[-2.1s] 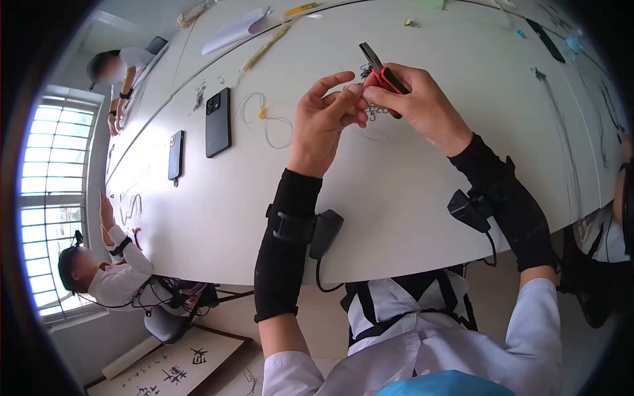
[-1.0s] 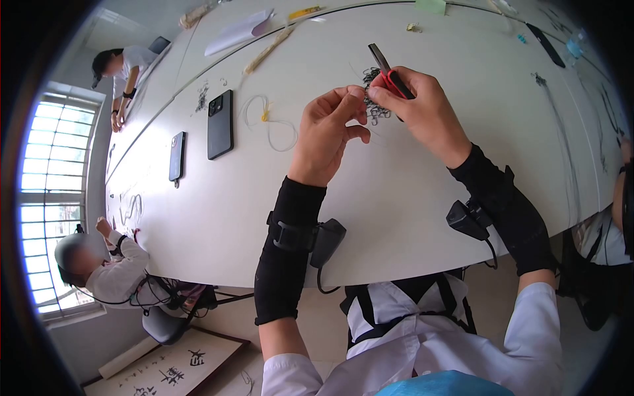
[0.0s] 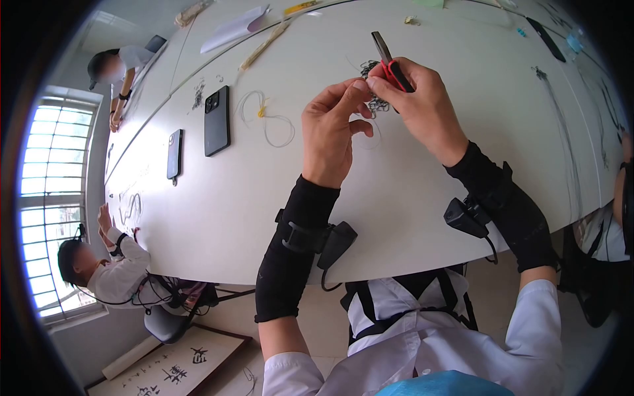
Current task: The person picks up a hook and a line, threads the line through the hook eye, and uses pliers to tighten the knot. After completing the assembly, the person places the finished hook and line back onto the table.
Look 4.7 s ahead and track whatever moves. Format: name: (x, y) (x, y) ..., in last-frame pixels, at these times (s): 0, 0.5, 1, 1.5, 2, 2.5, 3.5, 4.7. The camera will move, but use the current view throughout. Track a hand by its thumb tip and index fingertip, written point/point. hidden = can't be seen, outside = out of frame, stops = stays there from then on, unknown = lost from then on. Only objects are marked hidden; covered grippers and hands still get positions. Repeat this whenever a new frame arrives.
red and black pliers: (390, 66) (388, 69) (381, 78) (376, 89) (379, 83) (375, 77) (409, 50) (428, 31)
thin clear fishing line: (379, 134) (379, 137) (379, 138) (377, 138) (380, 141) (380, 139) (417, 130) (407, 92)
small dark fishing hook: hidden hidden hidden hidden hidden hidden (371, 105) (365, 90)
left hand: (358, 83)/(367, 87) (354, 81)/(363, 84) (357, 83)/(363, 88) (349, 81)/(356, 88) (366, 108)/(363, 124) (356, 98)/(361, 110) (369, 113)/(367, 109) (352, 94)/(352, 87)
right hand: (374, 80)/(377, 81) (372, 82)/(377, 86) (368, 94)/(375, 96) (362, 107)/(370, 107) (367, 102)/(367, 106) (364, 91)/(371, 99) (403, 66)/(390, 76) (412, 43)/(402, 46)

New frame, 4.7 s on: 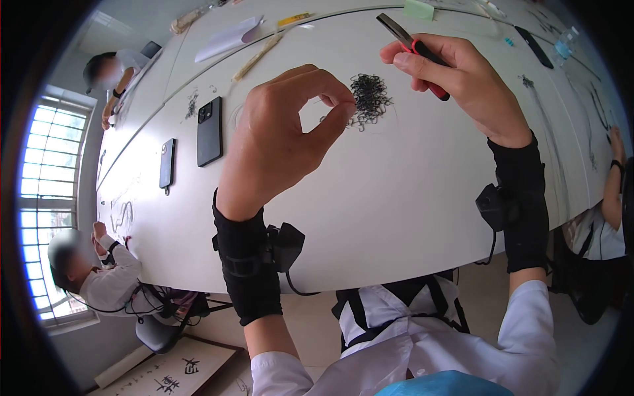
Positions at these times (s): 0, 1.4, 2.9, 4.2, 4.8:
red and black pliers: (415, 48) (385, 78) (383, 77) (416, 43) (392, 57)
thin clear fishing line: (394, 107) (401, 127) (399, 133) (397, 122) (399, 124)
small dark fishing hook: (355, 105) (356, 102) (360, 96) (346, 76) (353, 82)
left hand: (342, 109)/(343, 103) (350, 110)/(348, 102) (356, 102)/(349, 96) (337, 81)/(337, 82) (349, 92)/(347, 90)
right hand: (399, 60)/(390, 62) (374, 97)/(386, 99) (369, 93)/(377, 111) (395, 60)/(391, 65) (375, 72)/(372, 81)

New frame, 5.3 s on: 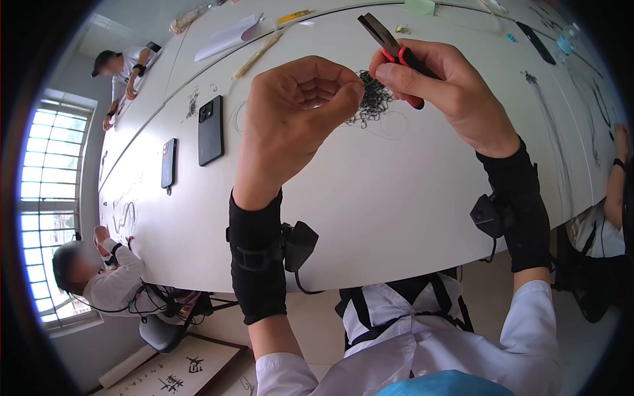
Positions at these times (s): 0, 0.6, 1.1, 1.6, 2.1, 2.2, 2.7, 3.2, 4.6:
red and black pliers: (398, 53) (404, 52) (395, 58) (391, 67) (389, 68) (390, 67) (396, 62) (387, 60) (396, 50)
small dark fishing hook: (363, 82) (362, 81) (365, 84) (368, 86) (369, 83) (368, 82) (362, 76) (356, 70) (380, 79)
left hand: (356, 93)/(353, 87) (355, 88)/(353, 83) (357, 89)/(354, 84) (362, 91)/(359, 86) (361, 87)/(358, 82) (353, 82)/(351, 73) (360, 91)/(356, 87) (349, 76)/(348, 71) (374, 88)/(370, 81)
right hand: (380, 73)/(376, 80) (386, 73)/(384, 79) (381, 80)/(383, 84) (379, 89)/(382, 94) (380, 88)/(385, 104) (380, 85)/(388, 103) (380, 80)/(388, 90) (372, 78)/(366, 85) (380, 65)/(376, 75)

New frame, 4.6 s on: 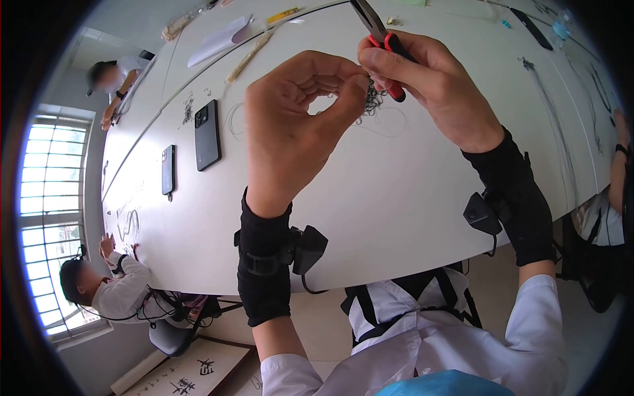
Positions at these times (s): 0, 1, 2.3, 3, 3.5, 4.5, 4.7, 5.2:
red and black pliers: (384, 42) (389, 43) (385, 47) (382, 66) (398, 37) (390, 47) (397, 36) (383, 52)
thin clear fishing line: (404, 122) (405, 121) (400, 120) (384, 132) (400, 119) stops
small dark fishing hook: (369, 74) (355, 67) (351, 54) (345, 57) (356, 63) (364, 68) (377, 74) (354, 56)
left hand: (363, 84)/(359, 76) (348, 76)/(345, 70) (344, 66)/(335, 55) (337, 67)/(329, 61) (347, 72)/(342, 65) (351, 76)/(346, 68) (364, 82)/(361, 73) (346, 66)/(338, 55)
right hand: (368, 59)/(366, 70) (374, 61)/(375, 73) (363, 63)/(358, 71) (352, 79)/(364, 65) (380, 54)/(391, 61) (374, 64)/(382, 60) (376, 55)/(388, 62) (362, 70)/(362, 74)

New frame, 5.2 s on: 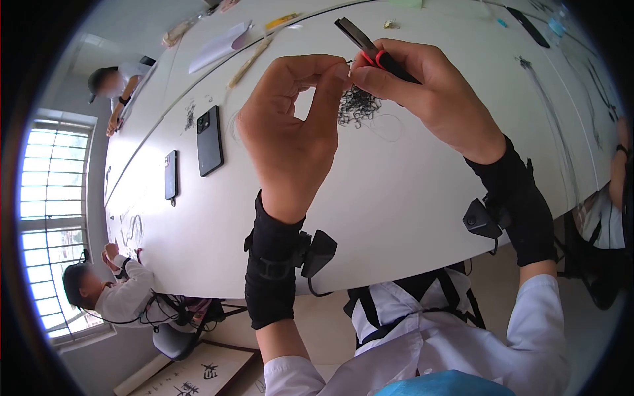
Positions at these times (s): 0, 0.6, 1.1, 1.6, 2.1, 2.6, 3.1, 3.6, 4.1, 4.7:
red and black pliers: (377, 57) (388, 45) (383, 56) (373, 70) (379, 52) (386, 53) (375, 59) (387, 46) (387, 46) (368, 72)
thin clear fishing line: (399, 122) (398, 124) (393, 136) (386, 138) (401, 122) (390, 153) (396, 130) (387, 141) (389, 141) (378, 145)
small dark fishing hook: (349, 62) (369, 76) (360, 74) (341, 63) (351, 62) (361, 72) (344, 60) (351, 63) (359, 66) (350, 64)
left hand: (341, 73)/(334, 63) (359, 84)/(355, 75) (355, 82)/(350, 77) (332, 69)/(329, 68) (345, 71)/(342, 66) (353, 80)/(349, 77) (338, 69)/(333, 65) (345, 70)/(335, 61) (354, 76)/(344, 67) (340, 77)/(336, 74)
right hand: (357, 77)/(358, 80) (370, 62)/(376, 67) (363, 72)/(374, 60) (355, 86)/(368, 77) (361, 70)/(364, 73) (366, 77)/(380, 58) (359, 79)/(360, 82) (364, 59)/(364, 79) (367, 61)/(370, 77) (357, 85)/(366, 67)

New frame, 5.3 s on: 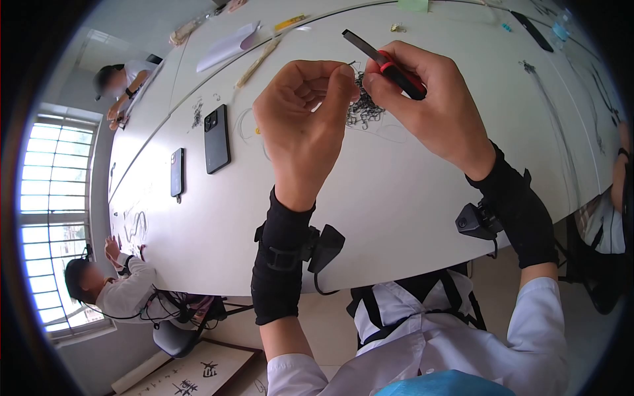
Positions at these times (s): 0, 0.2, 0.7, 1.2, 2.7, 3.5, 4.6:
red and black pliers: (383, 62) (388, 57) (378, 70) (393, 56) (387, 54) (382, 66) (461, 56)
thin clear fishing line: (392, 128) (393, 130) (383, 131) (393, 119) (393, 120) (347, 73) (343, 66)
small dark fishing hook: (352, 63) (365, 78) (348, 66) (370, 71) (363, 69) (333, 58) hidden
left hand: (350, 74)/(344, 73) (361, 85)/(356, 81) (342, 73)/(340, 74) (360, 77)/(360, 74) (355, 74)/(353, 71) (323, 66)/(328, 60) (283, 58)/(290, 59)
right hand: (371, 83)/(381, 80) (373, 74)/(384, 67) (367, 85)/(374, 80) (380, 70)/(375, 84) (373, 73)/(367, 80) (375, 60)/(372, 85) (451, 42)/(452, 76)

